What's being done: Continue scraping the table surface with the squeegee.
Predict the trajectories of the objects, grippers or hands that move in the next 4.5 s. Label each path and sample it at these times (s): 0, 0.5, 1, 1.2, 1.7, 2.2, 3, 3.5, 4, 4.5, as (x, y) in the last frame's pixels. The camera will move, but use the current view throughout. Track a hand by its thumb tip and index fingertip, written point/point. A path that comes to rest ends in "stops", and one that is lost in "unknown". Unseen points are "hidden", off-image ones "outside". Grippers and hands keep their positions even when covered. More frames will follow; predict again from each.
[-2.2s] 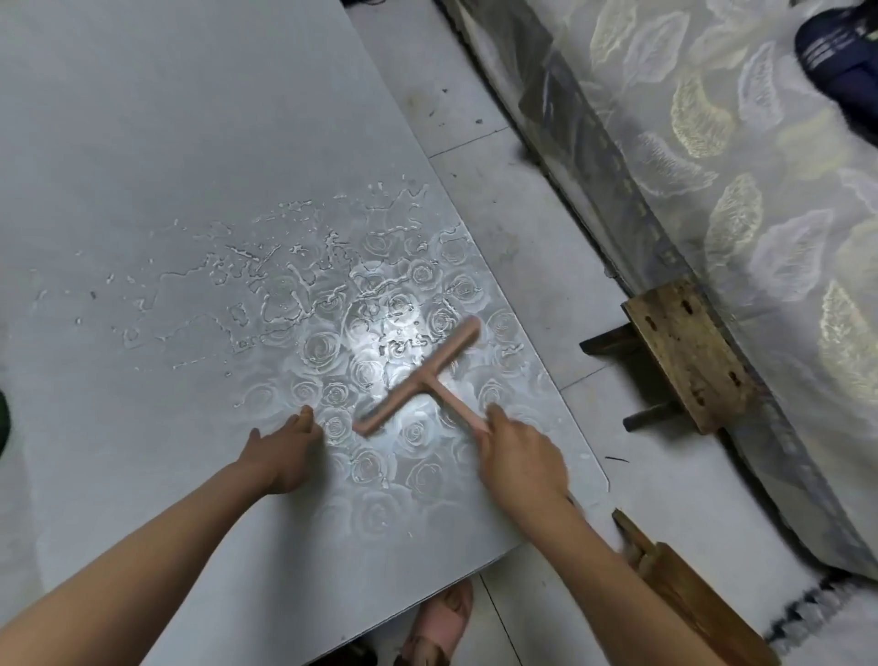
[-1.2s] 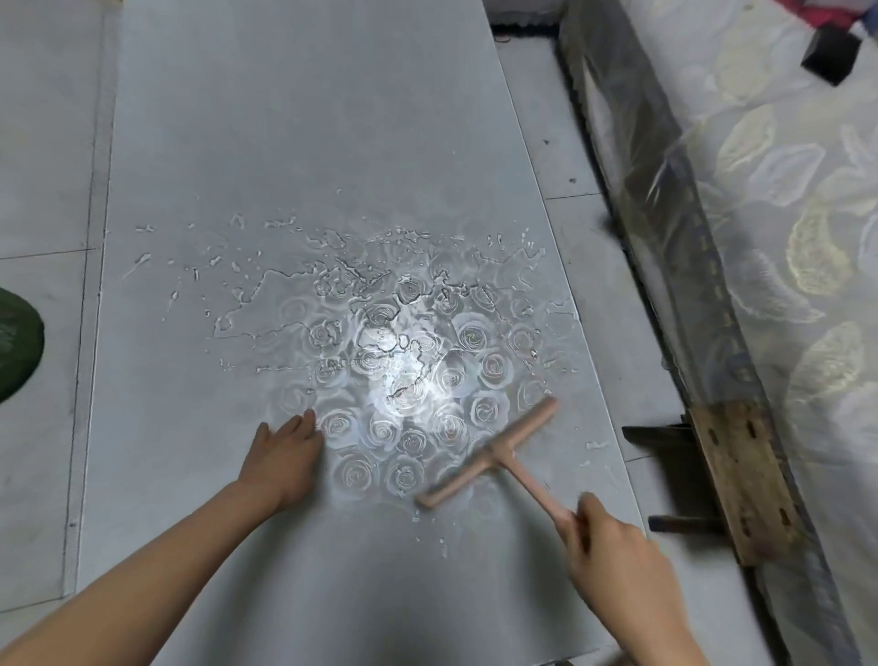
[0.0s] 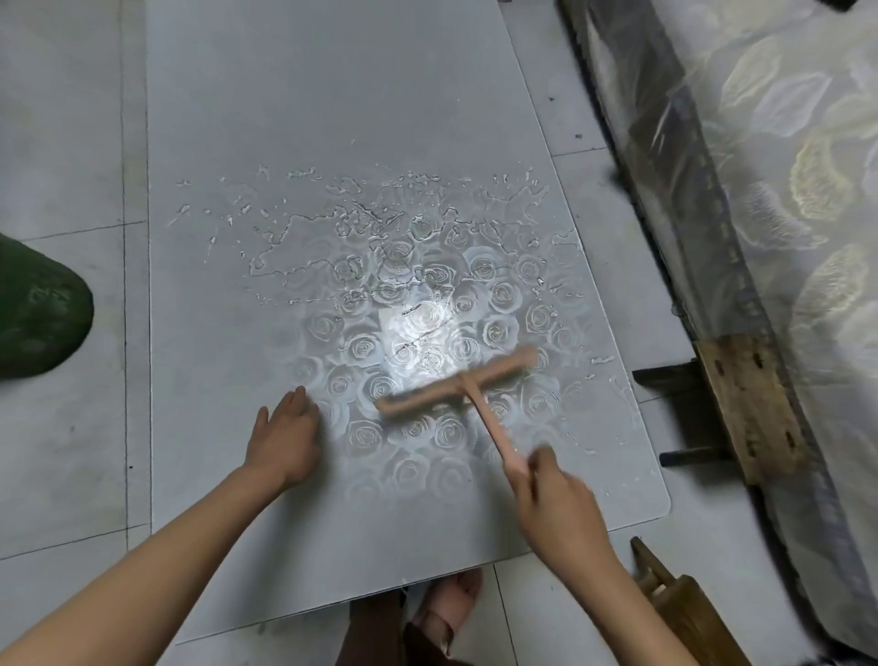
pink squeegee: (468, 384) (389, 324) (651, 519) (636, 477) (629, 439) (609, 374) (514, 254) (558, 233) (562, 220) (541, 228)
left hand: (301, 434)/(312, 396) (289, 451)/(299, 410) (431, 439)/(438, 396) (461, 424)/(466, 387) (438, 385)/(440, 348) (407, 361)/(417, 325) (406, 351)/(416, 322) (472, 343)/(456, 329) (478, 343)/(450, 316) (453, 342)/(447, 331)
right hand: (513, 472)/(525, 474) (427, 378)/(425, 373) (696, 646)/(682, 600) (670, 562)/(658, 525) (688, 510)/(666, 480) (661, 417)/(635, 388) (569, 289)/(544, 274) (617, 241)/(587, 232) (609, 227)/(578, 225) (595, 225)/(567, 228)

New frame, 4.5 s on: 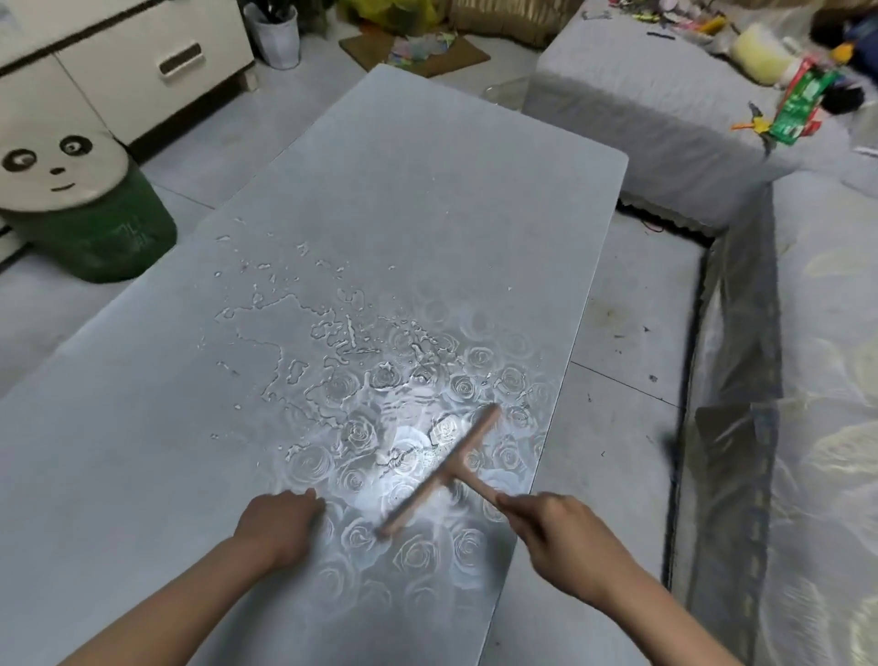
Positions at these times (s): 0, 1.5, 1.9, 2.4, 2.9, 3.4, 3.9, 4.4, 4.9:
pink squeegee: (454, 468) (447, 377) (392, 376) (342, 393) (308, 415) (523, 458) (463, 358) (393, 333) (532, 350)
left hand: (302, 515)/(320, 495) (261, 514)/(268, 495) (244, 550)/(247, 527) (225, 578)/(226, 538) (206, 605)/(200, 545) (262, 538)/(270, 487) (316, 492)/(310, 462) (334, 481)/(326, 455) (337, 488)/(328, 448)
right hand: (508, 509)/(483, 488) (512, 415)/(483, 395) (450, 421)/(417, 394) (386, 439)/(355, 410) (340, 467)/(318, 429) (606, 527)/(578, 498) (552, 379)/(525, 365) (458, 355)/(422, 333) (611, 390)/(593, 377)

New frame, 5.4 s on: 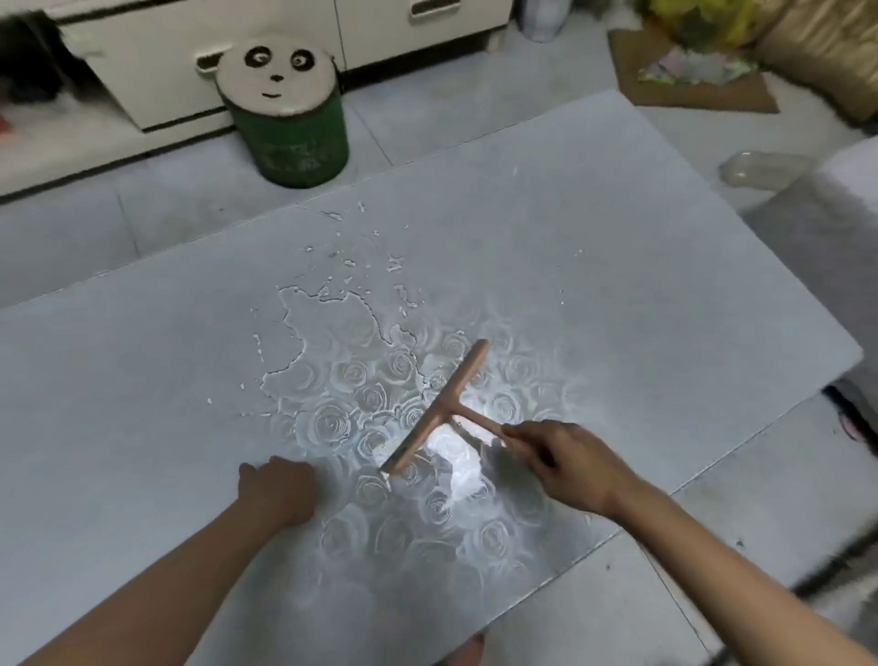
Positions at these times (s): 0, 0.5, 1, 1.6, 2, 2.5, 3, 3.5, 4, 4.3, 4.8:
pink squeegee: (447, 405) (447, 380) (523, 351) (610, 309) (633, 244) (532, 227) (516, 206) (527, 185) (495, 234) (470, 269) (22, 593)
left hand: (300, 486)/(304, 466) (341, 493)/(343, 446) (434, 484)/(432, 444) (490, 439)/(488, 400) (506, 424)/(489, 380) (507, 362)/(487, 337) (542, 322)/(500, 321) (542, 323)/(499, 314) (485, 428)/(438, 398) (410, 545)/(357, 497) outside
right hand: (516, 450)/(502, 438) (514, 418)/(494, 405) (605, 379)/(579, 362) (690, 332)/(656, 312) (720, 248)/(679, 236) (609, 214)/(574, 210) (566, 173)/(540, 182) (575, 160)/(547, 170) (564, 224)/(539, 238) (570, 290)/(531, 290) (219, 617)/(210, 553)

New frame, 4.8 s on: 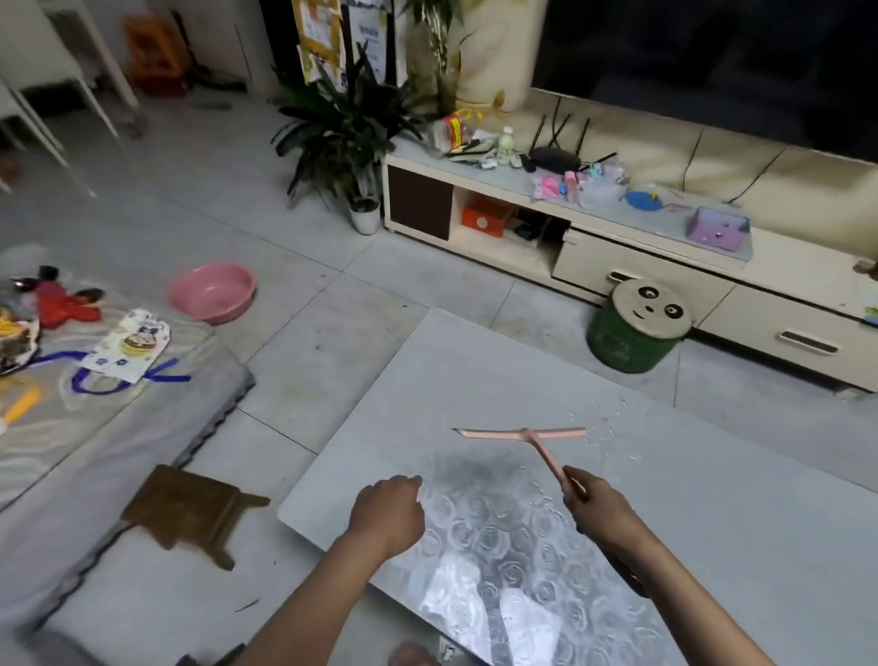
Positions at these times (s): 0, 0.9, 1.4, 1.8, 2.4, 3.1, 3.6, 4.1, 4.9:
pink squeegee: (531, 437) (523, 502) (550, 446) (541, 449) (550, 442) (604, 479) (606, 483) (598, 448) (412, 239)
left hand: (417, 493)/(423, 462) (453, 456)/(469, 435) (458, 451)/(471, 433) (459, 449)/(468, 440) (455, 445)/(470, 432) (481, 473)/(494, 462) (496, 464)/(492, 459) (460, 426)/(474, 405) (330, 238)/(349, 240)
right hand: (567, 485)/(559, 472) (509, 538)/(536, 526) (531, 476)/(548, 459) (512, 487)/(537, 476) (525, 474)/(548, 457) (587, 535)/(600, 512) (599, 523)/(608, 505) (592, 482)/(593, 475) (395, 265)/(417, 261)

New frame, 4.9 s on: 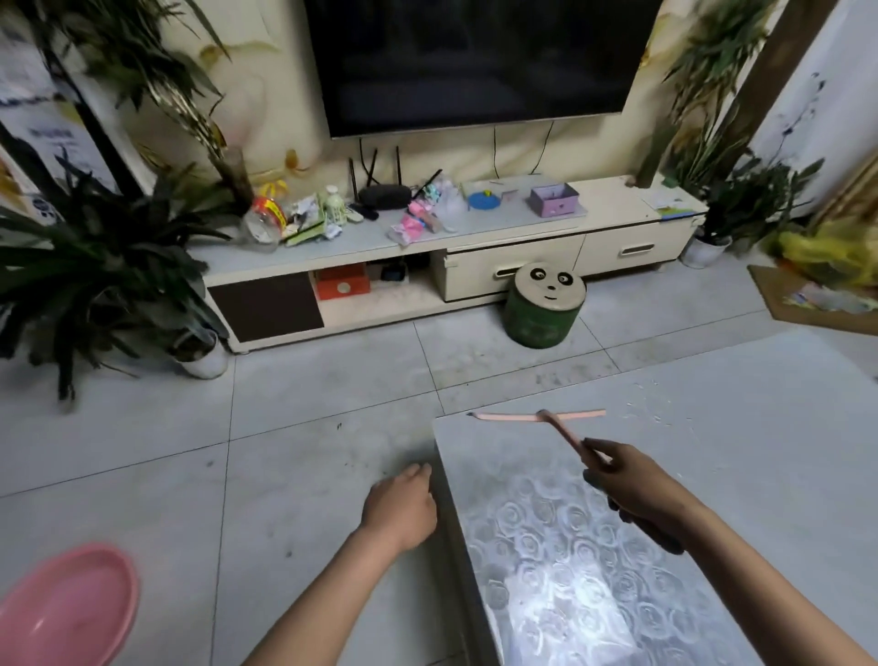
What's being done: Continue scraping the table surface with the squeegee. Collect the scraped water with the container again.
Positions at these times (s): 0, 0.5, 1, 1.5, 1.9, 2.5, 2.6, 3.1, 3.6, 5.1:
pink squeegee: (547, 417) (417, 311) (376, 201) (405, 145) (478, 123) (551, 136) (558, 142) (579, 173) (596, 176) (646, 395)
purple rectangular container: (554, 200) (554, 200) (554, 200) (554, 200) (554, 200) (554, 200) (554, 200) (554, 200) (554, 188) (619, 325)
left hand: (421, 483)/(424, 460) (309, 377)/(319, 359) (290, 235)/(299, 226) (356, 167)/(366, 166) (432, 149)/(441, 151) (515, 167)/(513, 167) (525, 173)/(521, 174) (536, 201)/(538, 204) (535, 192)/(539, 187) (595, 328)/(599, 328)
right hand: (582, 468)/(575, 438) (451, 345)/(443, 332) (394, 224)/(393, 216) (411, 164)/(413, 161) (481, 142)/(486, 138) (545, 148)/(550, 146) (552, 153)/(556, 152) (565, 180)/(574, 179) (575, 183)/(589, 184) (646, 419)/(646, 421)

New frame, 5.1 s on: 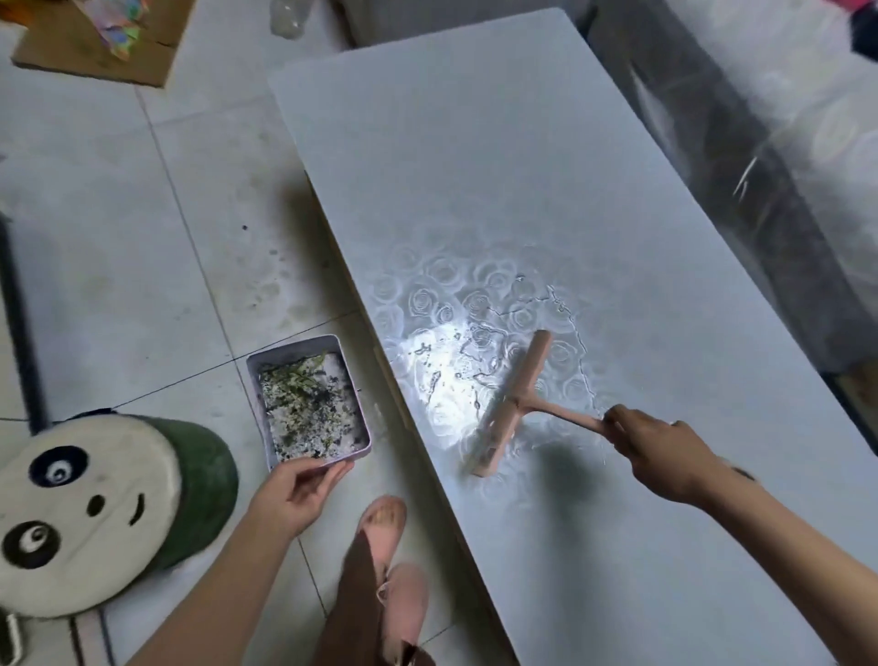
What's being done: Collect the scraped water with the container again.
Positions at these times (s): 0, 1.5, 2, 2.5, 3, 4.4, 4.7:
pink squeegee: (521, 401) (470, 382) (433, 376) (419, 369) (610, 387) (460, 324) (447, 315)
purple rectangular container: (310, 405) (362, 401) (363, 401) (361, 403) (362, 398) (347, 365) (345, 360)
left hand: (326, 464)/(330, 457) (388, 450)/(385, 438) (391, 450)/(383, 441) (389, 452)/(388, 441) (387, 447)/(386, 432) (375, 412)/(370, 394) (373, 410)/(370, 393)
right hand: (620, 434)/(614, 429) (556, 388)/(543, 377) (521, 372)/(504, 361) (499, 367)/(479, 355) (714, 417)/(685, 400) (542, 315)/(520, 304) (508, 302)/(487, 295)

